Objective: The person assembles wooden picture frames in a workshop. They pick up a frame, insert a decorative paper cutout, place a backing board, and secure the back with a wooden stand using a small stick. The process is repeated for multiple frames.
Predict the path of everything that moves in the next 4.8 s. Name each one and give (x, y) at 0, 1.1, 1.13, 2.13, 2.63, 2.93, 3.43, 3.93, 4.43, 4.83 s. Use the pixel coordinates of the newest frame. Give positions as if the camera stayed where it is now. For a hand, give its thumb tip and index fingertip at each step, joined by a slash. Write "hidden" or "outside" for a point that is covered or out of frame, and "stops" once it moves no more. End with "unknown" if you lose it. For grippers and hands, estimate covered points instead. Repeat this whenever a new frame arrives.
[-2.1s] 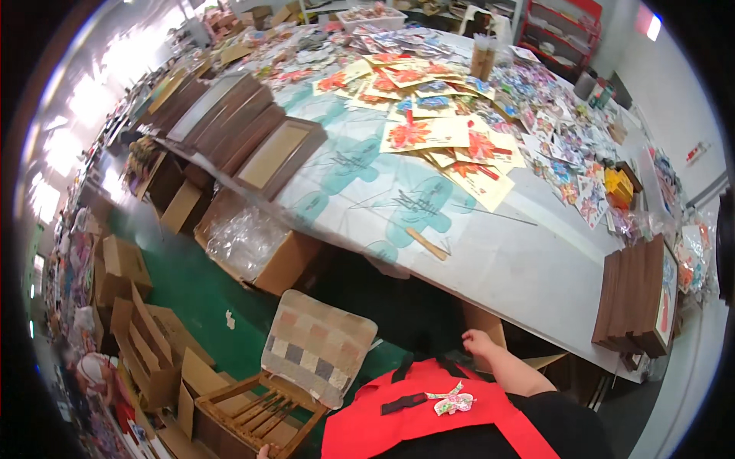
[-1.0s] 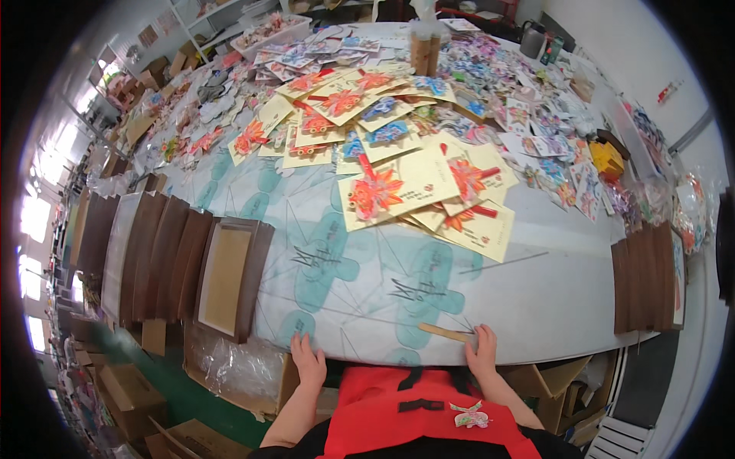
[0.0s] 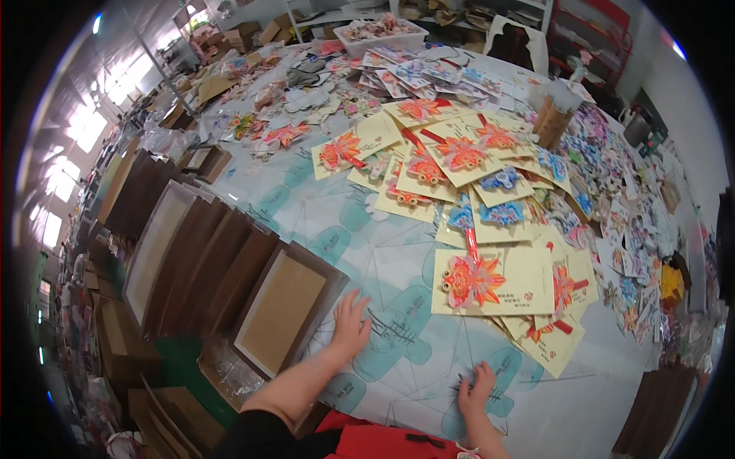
yellow card with orange goldfish: (356, 145) (439, 197) (456, 217) (517, 312) (517, 312) (517, 312) hidden hidden hidden hidden
yellow card with orange goldfish: (425, 111) (425, 111) (425, 111) (452, 118) (472, 203) stops
yellow card with orange goldfish: (456, 149) (456, 149) (456, 149) (456, 149) (456, 149) (459, 149) (515, 279) (515, 279) hidden hidden
yellow card with orange goldfish: (424, 171) (424, 171) (424, 171) (424, 171) (424, 171) (424, 171) (432, 160) (437, 160) (522, 276) (522, 276)
left hand: (368, 321)/(367, 298) (438, 259)/(447, 234) (449, 273)/(462, 250) (446, 164)/(448, 152) (453, 227)/(456, 227) (452, 183)/(448, 177) (414, 194)/(406, 184) (411, 186)/(404, 175) (395, 199)/(385, 190) (370, 216)/(371, 212)
right hand: (466, 382)/(478, 368) (438, 348)/(443, 336) stops

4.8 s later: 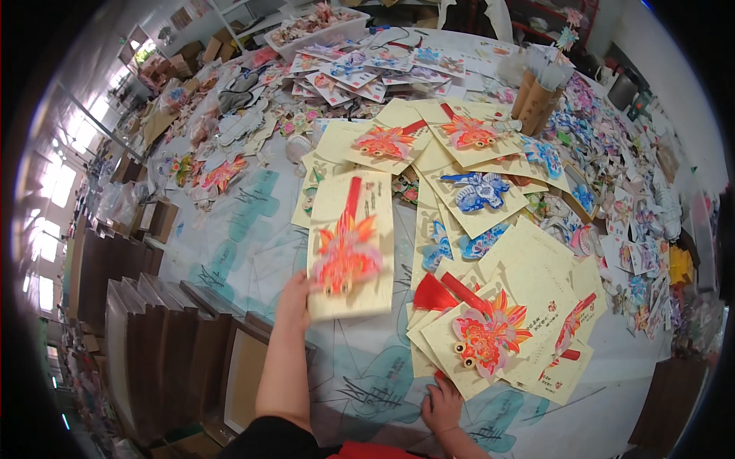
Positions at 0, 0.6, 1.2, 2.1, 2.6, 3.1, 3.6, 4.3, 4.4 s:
yellow card with orange goldfish: (350, 247) (481, 291) stops
yellow card with orange goldfish: (370, 145) (366, 156) (418, 290) stops
yellow card with green kite: (308, 195) (308, 195) (308, 195) (350, 180) (342, 171) (345, 203) (384, 250) stops
yellow card with pink butterfly: hidden hidden hidden (280, 161) (280, 161) (280, 161) (293, 217) (556, 368) (557, 349)
left hand: (321, 276)/(324, 266) (375, 184)/(375, 181) (416, 351)/(426, 346) (329, 203)/(327, 196) (309, 184)/(310, 178) (328, 241)/(333, 233) (286, 252)/(273, 226) (488, 444)/(503, 414) (483, 434)/(505, 416)
right hand: (427, 399)/(429, 389) (430, 399)/(431, 390) (429, 398)/(431, 388) (431, 400)/(433, 390) (431, 401)/(433, 391) (429, 395)/(431, 385) (425, 394)/(427, 385) (560, 404)/(554, 371) (574, 390)/(578, 367)

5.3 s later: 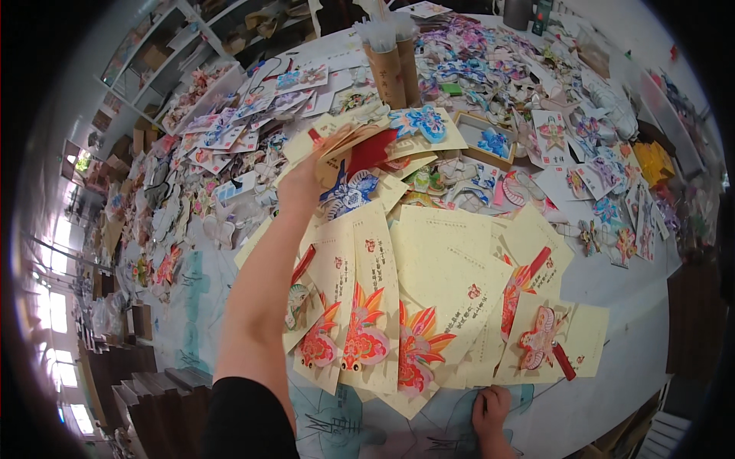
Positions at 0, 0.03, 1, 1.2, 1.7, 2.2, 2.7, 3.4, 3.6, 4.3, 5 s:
yellow card with orange goldfish: (339, 140) (341, 139) (564, 325) stops
yellow card with pink goldfish: (350, 138) (353, 137) (510, 379) stops
yellow card with blue goldfish: (420, 126) (420, 126) (420, 126) (420, 126) (413, 123) (460, 215) (446, 268) stops
yellow card with dark blue swallow: (348, 189) (348, 189) (348, 189) (348, 189) (348, 189) (348, 189) (425, 199) (452, 154) (384, 97) (329, 306) (329, 306)
yellow card with red tassel: (370, 149) (370, 149) (370, 149) (366, 146) (362, 137) (314, 136) (337, 194) stops
left hand: (310, 177)/(315, 164) (306, 180)/(312, 164) (382, 201)/(381, 184) (399, 173)/(396, 167) (374, 170)/(365, 154) (377, 219)/(386, 178) (372, 246)/(373, 223) (391, 151)/(390, 142) (314, 125)/(310, 114) (364, 417)/(348, 396) (350, 401)/(340, 385)
right hand: (481, 397)/(483, 394) (480, 397)/(483, 393) (475, 398)/(482, 382) (474, 399)/(480, 383) (473, 402)/(478, 386) (475, 398)/(481, 382) (475, 396)/(481, 380) (475, 397)/(482, 381) (475, 397)/(481, 380) (510, 418)/(514, 412) (534, 376)/(541, 364)

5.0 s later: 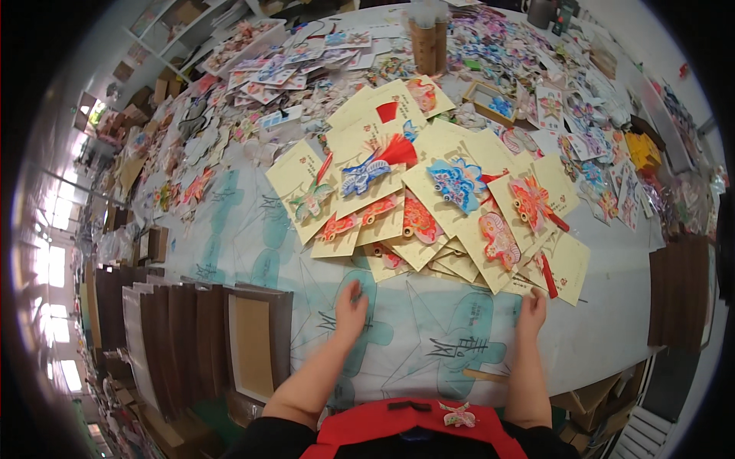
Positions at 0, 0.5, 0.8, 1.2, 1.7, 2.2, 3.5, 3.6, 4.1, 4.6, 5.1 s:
left hand: (364, 298)/(356, 284) (348, 389)/(339, 372) (346, 391)/(335, 373) (349, 389)/(336, 368) (347, 407)/(339, 392) outside/(371, 449) (367, 409)/(364, 402) (366, 410)/(363, 402) (363, 412)/(359, 406) (369, 396)/(366, 391) (376, 407)/(372, 394)
right hand: (525, 297)/(532, 288) (449, 395)/(447, 383) (447, 396)/(446, 384) (446, 395)/(444, 383) (451, 395)/(449, 382) (460, 388)/(458, 375) (481, 416)/(486, 406) (482, 415)/(487, 406) (473, 398)/(478, 387) (469, 385)/(473, 373) (460, 398)/(463, 387)

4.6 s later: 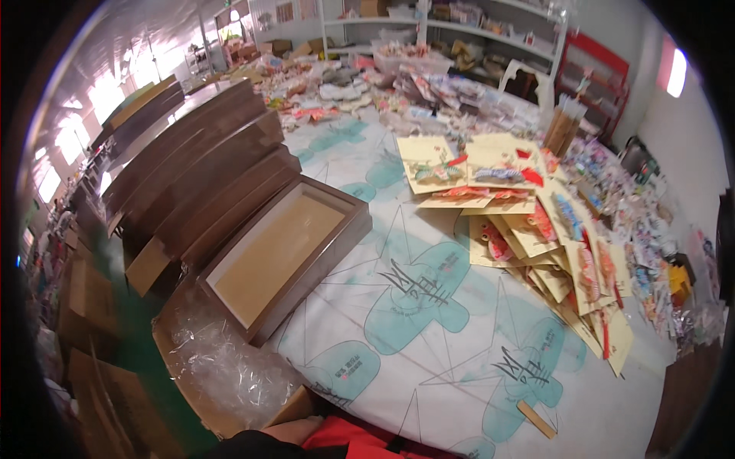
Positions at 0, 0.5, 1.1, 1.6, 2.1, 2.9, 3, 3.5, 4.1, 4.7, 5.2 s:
brown wooden picture frame: (285, 255) (285, 255) (285, 255) (285, 255) (285, 255) (280, 250) (288, 262) (335, 322) (417, 342) (425, 359) (427, 356)
long thin metal rod: (621, 371) (621, 371) (621, 371) (621, 371) (621, 371) (621, 371) (621, 371) (621, 371) (621, 371) (606, 366) (583, 421)
left hand: (322, 422)/(321, 416) (340, 432)/(345, 414) (354, 436)/(358, 425) (359, 443)/(364, 434) (319, 432)/(323, 420) (266, 330)/(255, 306) (271, 336)/(266, 319) (245, 389)/(211, 377) (271, 328)/(282, 302) (321, 325)/(332, 320) (336, 321)/(341, 316)
right hand: (476, 445)/(486, 433) (464, 455)/(475, 443) (434, 450)/(442, 437) (425, 449)/(433, 437) outside outside outside outside (587, 392)/(600, 383) (609, 382)/(611, 379) outside

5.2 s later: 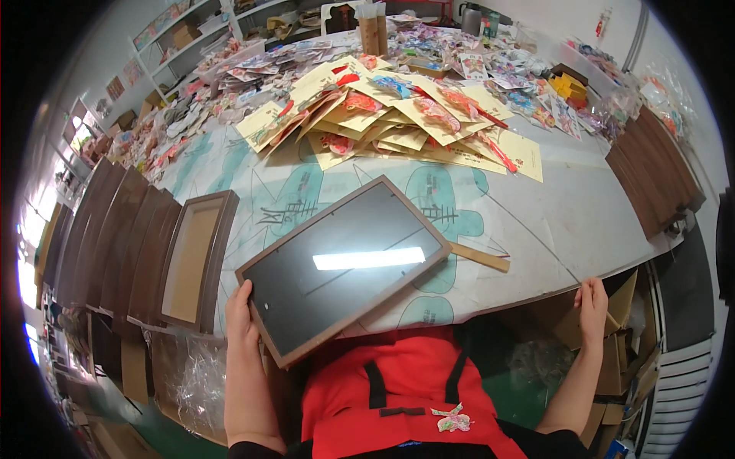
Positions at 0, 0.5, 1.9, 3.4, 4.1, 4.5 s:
brown wooden picture frame: (342, 267) (332, 271) (327, 269) stops
long thin metal rod: (533, 235) (440, 340) (410, 274) (378, 279) (373, 301) (428, 264)
left hand: (246, 281)/(252, 277) (351, 336)/(350, 317) (319, 325)/(303, 297) (311, 329)/(271, 294) stops
right hand: (585, 283)/(582, 286) (543, 332)/(542, 333) (405, 265)/(401, 276) (334, 303)/(338, 304) (322, 312)/(328, 313) (372, 287)/(376, 287)

